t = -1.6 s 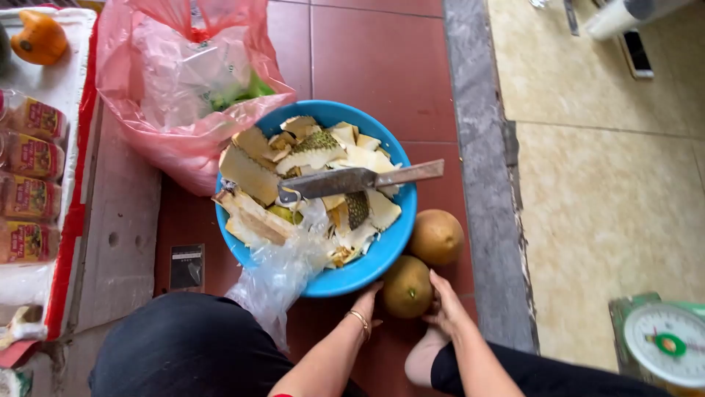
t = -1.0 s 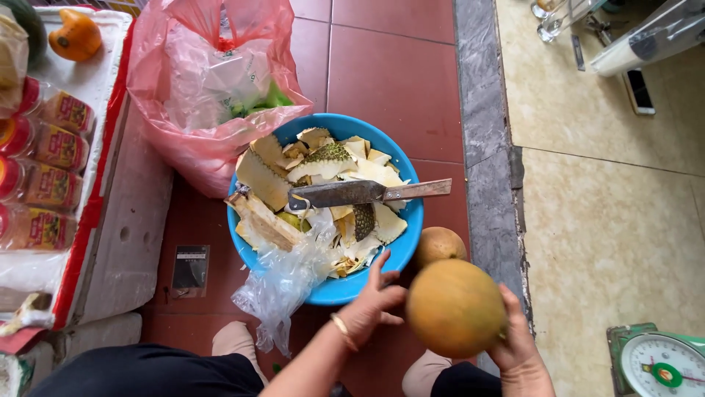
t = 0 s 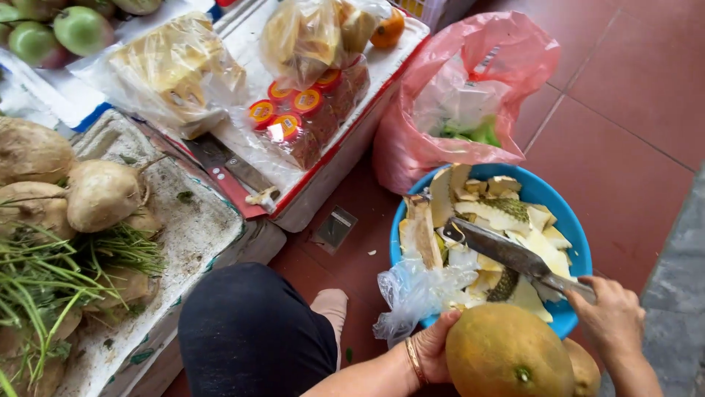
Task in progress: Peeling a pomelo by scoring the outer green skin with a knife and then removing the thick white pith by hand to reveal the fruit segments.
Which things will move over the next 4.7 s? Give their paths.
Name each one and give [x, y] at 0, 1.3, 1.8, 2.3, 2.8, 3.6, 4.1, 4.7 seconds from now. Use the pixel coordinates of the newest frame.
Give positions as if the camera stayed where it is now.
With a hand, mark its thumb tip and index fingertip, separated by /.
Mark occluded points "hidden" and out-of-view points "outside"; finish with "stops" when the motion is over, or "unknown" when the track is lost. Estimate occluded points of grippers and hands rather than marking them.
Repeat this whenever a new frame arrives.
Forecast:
yellow-green pomelo: [509, 355] [486, 389] [475, 372] [470, 358] [474, 358] [476, 345] stops
large wooden-handled knife: [518, 259] [580, 355] [568, 303] [548, 370] [521, 374] outside [483, 380] [504, 333]
left hand: [453, 312]/[504, 323] [460, 346]/[474, 345] [449, 336]/[466, 339] [454, 337]/[436, 309] [475, 342]/[438, 307] [493, 358]/[465, 294] [491, 344]/[473, 298] [496, 352]/[473, 291]
right hand: [570, 291]/[580, 279] [585, 371]/[565, 375] [559, 356]/[565, 353] outside outside outside outside outside

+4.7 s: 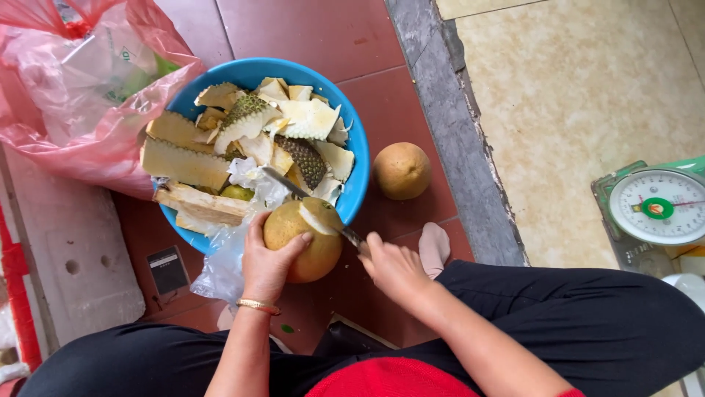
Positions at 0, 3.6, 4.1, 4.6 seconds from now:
yellow-green pomelo: [303, 239] hidden hidden [292, 253]
large wooden-handled knife: [319, 210] hidden hidden [194, 137]
right hand: [361, 257]/[373, 252] outside outside [49, 299]/outside

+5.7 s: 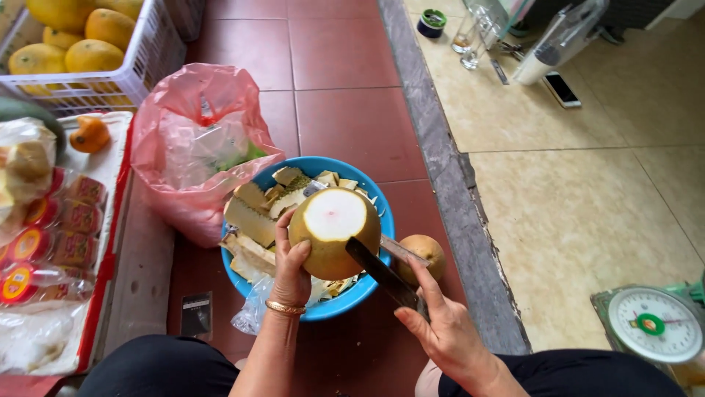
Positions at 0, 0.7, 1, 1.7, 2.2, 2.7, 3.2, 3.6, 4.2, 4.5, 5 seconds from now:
yellow-green pomelo: [335, 233] [315, 230] [317, 231] [340, 251] [315, 259] [355, 304] [348, 299] [342, 305] [344, 295] [340, 293] [362, 299]
small dark-bladed knife: [388, 278] [335, 241] [323, 218] [335, 214] [328, 225] [363, 275] [392, 313] [371, 284] [386, 318] [387, 301] [372, 288]
left hand: [306, 246]/[297, 212] [284, 245]/[279, 213] [281, 243]/[284, 209] [287, 229]/[311, 210] [313, 265]/[280, 228] [364, 299]/[331, 276] [341, 290]/[333, 269] [332, 289]/[329, 269] [367, 316]/[348, 278] [352, 313]/[330, 277] [390, 334]/[364, 283]
right hand: [401, 313]/[414, 260] [348, 274]/[369, 222] [345, 260]/[367, 207] [364, 246]/[359, 207] [354, 264]/[352, 236] [378, 309]/[383, 287] [384, 322]/[393, 291] [375, 295]/[369, 282] [381, 323]/[391, 291] [386, 310]/[386, 281] [386, 325]/[393, 297]

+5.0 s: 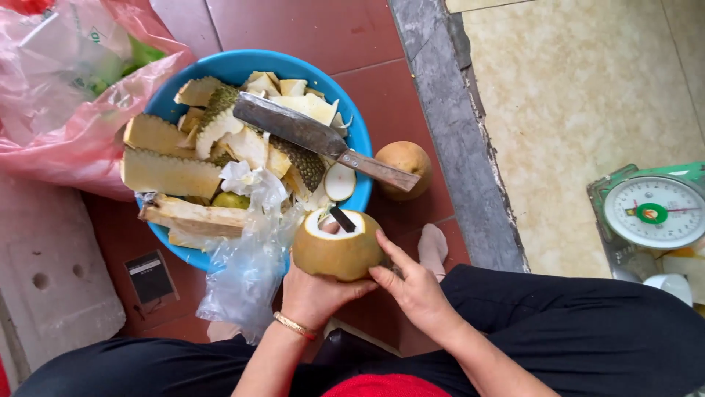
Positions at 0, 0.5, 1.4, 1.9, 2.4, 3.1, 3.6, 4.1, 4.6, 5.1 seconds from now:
yellow-green pomelo: [339, 247] [336, 247] [328, 246] [334, 245] [329, 242] [326, 242] [326, 246] [325, 246] [329, 247] [336, 249]
small dark-bladed knife: [349, 225] [385, 243] [381, 242] [337, 220] [380, 234] [375, 254] [375, 228] [375, 250] [344, 211] [349, 208]
left hand: [380, 287]/[339, 223] [357, 284]/[327, 225] [359, 283]/[324, 225] [358, 296]/[326, 226] [356, 279]/[313, 213] [372, 278]/[319, 212] [363, 287]/[322, 218] [372, 270]/[321, 214] [370, 284]/[331, 213] [365, 274]/[330, 222]
right hand: [373, 269]/[377, 231] [391, 258]/[384, 219] [375, 256]/[378, 211] [367, 257]/[359, 217] [382, 254]/[378, 208] [379, 273]/[378, 226] [377, 245]/[373, 206] [380, 269]/[377, 223] [377, 237]/[371, 203] [368, 234]/[354, 208]

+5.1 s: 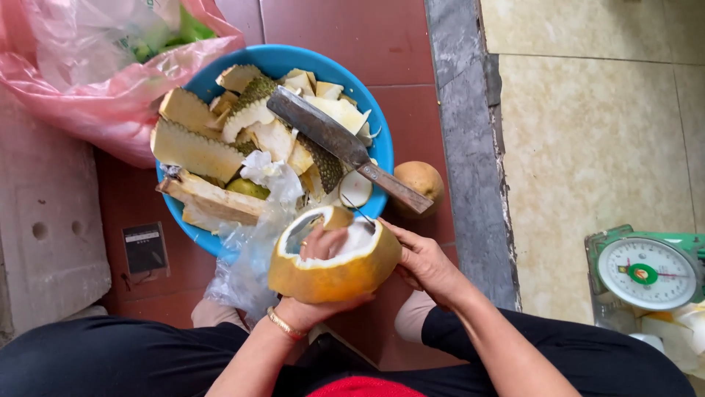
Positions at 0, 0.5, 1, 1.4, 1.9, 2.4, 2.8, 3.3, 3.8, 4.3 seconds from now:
yellow-green pomelo: [346, 256] [343, 256] [344, 253] [340, 242] [353, 256] [344, 249] [348, 253] [342, 243] [355, 253] [343, 241]
small dark-bladed knife: [366, 218] [365, 236] [369, 218] [385, 254] [399, 248] [389, 260] [401, 254] [386, 255] [368, 220] [382, 253]
left hand: [370, 287]/[346, 229] [381, 278]/[343, 230] [368, 293]/[338, 231] [358, 263]/[332, 222] [363, 286]/[345, 222] [363, 265]/[335, 209] [361, 275]/[342, 216] [356, 260]/[330, 205] [362, 278]/[342, 215] [355, 253]/[332, 203]
right hand: [380, 247]/[370, 220] [388, 271]/[392, 223] [379, 247]/[377, 210] [388, 276]/[388, 232] [394, 265]/[389, 225] [392, 279]/[391, 234] [397, 267]/[392, 228] [388, 271]/[387, 227] [388, 250]/[378, 221] [385, 273]/[385, 232]

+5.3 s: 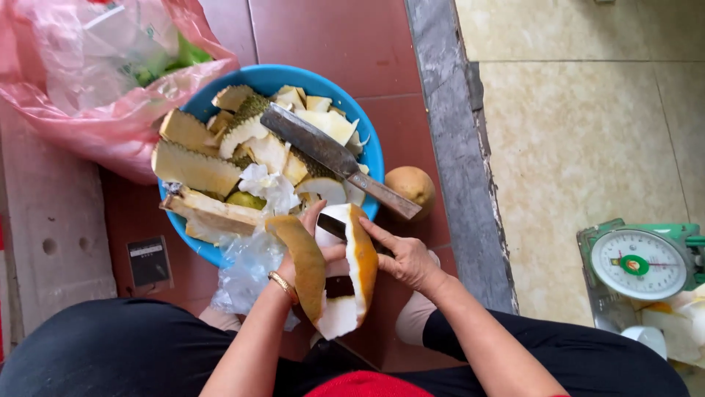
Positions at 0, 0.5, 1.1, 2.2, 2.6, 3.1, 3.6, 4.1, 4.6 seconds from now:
yellow-green pomelo: [339, 239] [349, 250] [344, 236] [341, 242] [355, 243] [342, 241] [336, 233] [327, 227] [322, 228]
small dark-bladed knife: [347, 235] [354, 218] [383, 244] [380, 241] [369, 215] [381, 246] [345, 197] [369, 243] [352, 228]
left hand: [350, 253]/[323, 200] [358, 272]/[337, 210] [359, 256]/[332, 203] [359, 258]/[328, 212] [367, 275]/[340, 222] [351, 264]/[317, 213] [343, 256]/[309, 212] [340, 221]/[300, 207] [332, 215]/[295, 204]
right hand: [371, 258]/[366, 219] [386, 248]/[377, 218] [384, 261]/[385, 215] [380, 255]/[381, 212] [382, 238]/[372, 217] [380, 258]/[378, 219] [370, 230]/[361, 213] [380, 249]/[364, 219] [360, 257]/[362, 229]

